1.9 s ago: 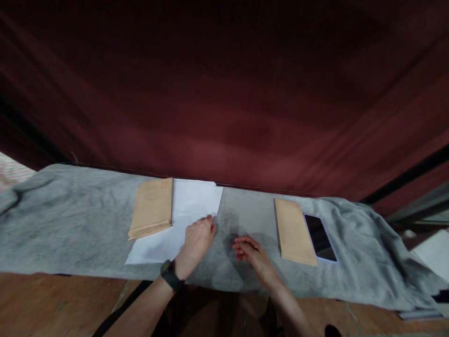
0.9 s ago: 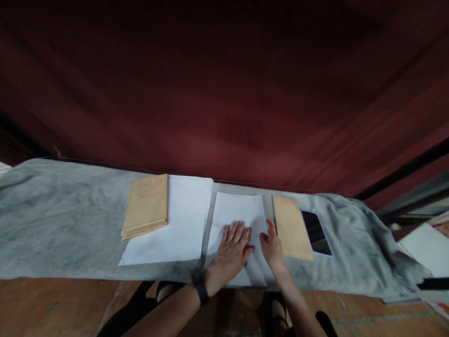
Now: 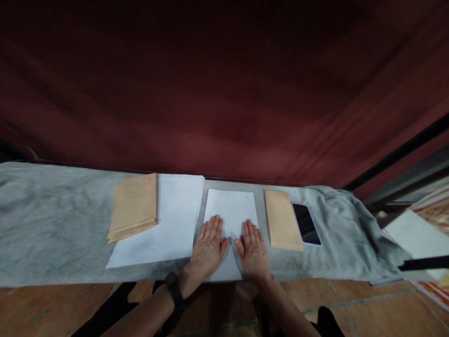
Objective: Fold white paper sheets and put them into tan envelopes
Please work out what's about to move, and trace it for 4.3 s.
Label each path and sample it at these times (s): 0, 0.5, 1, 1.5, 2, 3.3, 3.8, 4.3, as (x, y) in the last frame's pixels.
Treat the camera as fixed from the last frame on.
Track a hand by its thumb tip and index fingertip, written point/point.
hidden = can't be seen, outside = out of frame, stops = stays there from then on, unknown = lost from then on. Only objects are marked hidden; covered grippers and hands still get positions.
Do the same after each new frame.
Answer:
left hand: (225, 240)/(222, 221) (238, 279)/(244, 247) (238, 275)/(244, 245) (232, 267)/(240, 241) (224, 245)/(220, 224) (226, 209)/(229, 196) (220, 201)/(215, 190) (226, 207)/(225, 194)
right hand: (237, 242)/(244, 224) (243, 242)/(250, 224) (246, 234)/(251, 219) (233, 239)/(235, 222) (235, 240)/(241, 223) (230, 202)/(229, 195) (239, 197)/(245, 190) (240, 202)/(242, 194)

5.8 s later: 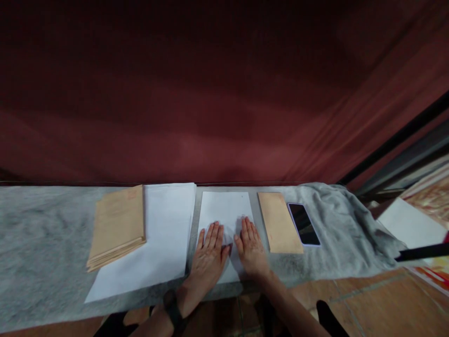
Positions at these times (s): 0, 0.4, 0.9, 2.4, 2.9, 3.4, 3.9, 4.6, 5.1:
left hand: (224, 247)/(223, 227) (223, 244)/(218, 225) (227, 267)/(233, 245) (221, 242)/(219, 223) (219, 218)/(215, 206) (222, 208)/(220, 197) (213, 207)/(207, 197) (221, 227)/(214, 212) (227, 258)/(234, 237)
right hand: (237, 239)/(243, 220) (246, 238)/(255, 220) (222, 267)/(225, 242) (230, 241)/(235, 222) (239, 219)/(242, 209) (230, 204)/(231, 196) (239, 206)/(246, 197) (239, 231)/(245, 215) (228, 259)/(230, 236)

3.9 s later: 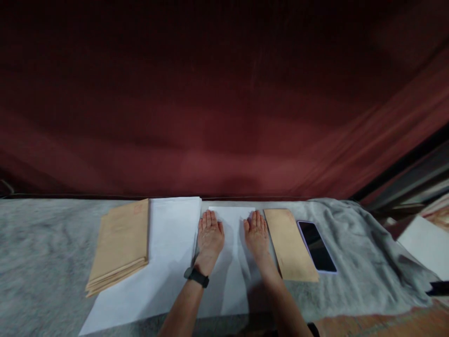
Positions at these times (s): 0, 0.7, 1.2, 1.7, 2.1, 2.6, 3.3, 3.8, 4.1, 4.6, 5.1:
white paper sheet: (233, 255) (233, 253) (233, 253) (233, 253) (233, 254) (234, 256) (231, 244) (238, 221) (238, 243) (235, 258) (233, 257)
left hand: (219, 223)/(213, 213) (227, 247)/(220, 229) (234, 283)/(241, 259) (229, 283)/(223, 256) (209, 248)/(206, 233) (216, 248)/(211, 235) (211, 232)/(202, 212) (205, 235)/(209, 233) (205, 260)/(210, 261) (203, 282)/(209, 289) (210, 285)/(217, 283)
right hand: (246, 223)/(254, 213) (247, 251)/(253, 234) (235, 286)/(238, 259) (246, 283)/(251, 258) (255, 263)/(258, 242) (258, 254)/(261, 235) (267, 235)/(264, 225) (278, 237)/(272, 235) (275, 257)/(268, 256) (272, 275)/(263, 278) (269, 275)/(260, 275)

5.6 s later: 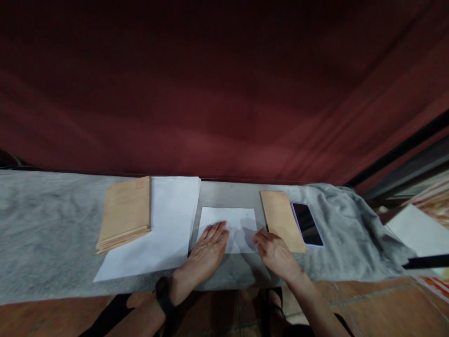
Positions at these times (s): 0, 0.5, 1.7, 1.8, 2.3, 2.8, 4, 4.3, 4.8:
left hand: (220, 245)/(229, 234) (225, 243)/(230, 223) (226, 229)/(227, 212) (228, 229)/(232, 212) (221, 223)/(219, 208) (217, 224)/(209, 208) (218, 227)/(212, 211) (218, 228)/(213, 211) (223, 248)/(229, 228)
right hand: (261, 243)/(252, 243) (224, 243)/(227, 222) (234, 227)/(237, 214) (230, 223)/(232, 211) (234, 224)/(239, 211) (238, 227)/(249, 213) (241, 232)/(251, 216) (244, 234)/(254, 218) (226, 248)/(229, 228)

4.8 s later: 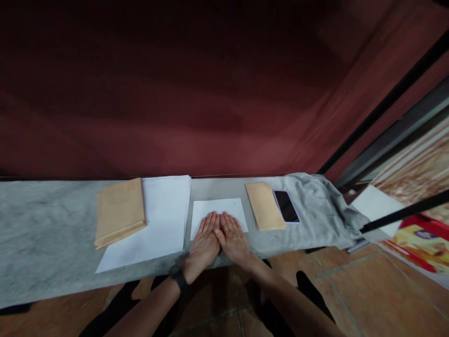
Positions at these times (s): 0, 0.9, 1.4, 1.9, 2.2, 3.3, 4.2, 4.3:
left hand: (215, 234)/(219, 217) (216, 235)/(214, 217) (215, 237)/(215, 219) (211, 230)/(205, 216) (215, 218)/(217, 204) (208, 214)/(201, 203) (213, 232)/(211, 215) (215, 231)/(209, 216)
right hand: (217, 233)/(220, 216) (232, 234)/(237, 217) (222, 237)/(226, 218) (232, 230)/(239, 215) (221, 214)/(224, 205) (227, 212)/(236, 200) (221, 229)/(223, 214) (224, 229)/(226, 213)

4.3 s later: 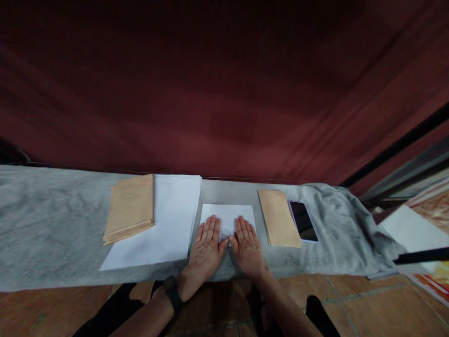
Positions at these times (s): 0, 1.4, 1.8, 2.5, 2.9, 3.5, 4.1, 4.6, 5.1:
left hand: (223, 239)/(219, 221) (232, 258)/(236, 236) (232, 256)/(231, 234) (217, 242)/(215, 223) (226, 229)/(229, 211) (224, 221)/(226, 208) (220, 220)/(214, 204) (218, 220)/(212, 205) (223, 230)/(221, 214)
right hand: (233, 238)/(237, 220) (231, 249)/(234, 228) (237, 249)/(242, 228) (241, 245)/(251, 226) (231, 230)/(235, 215) (230, 217)/(234, 207) (237, 220)/(247, 208) (241, 226)/(251, 212) (233, 239)/(236, 222)

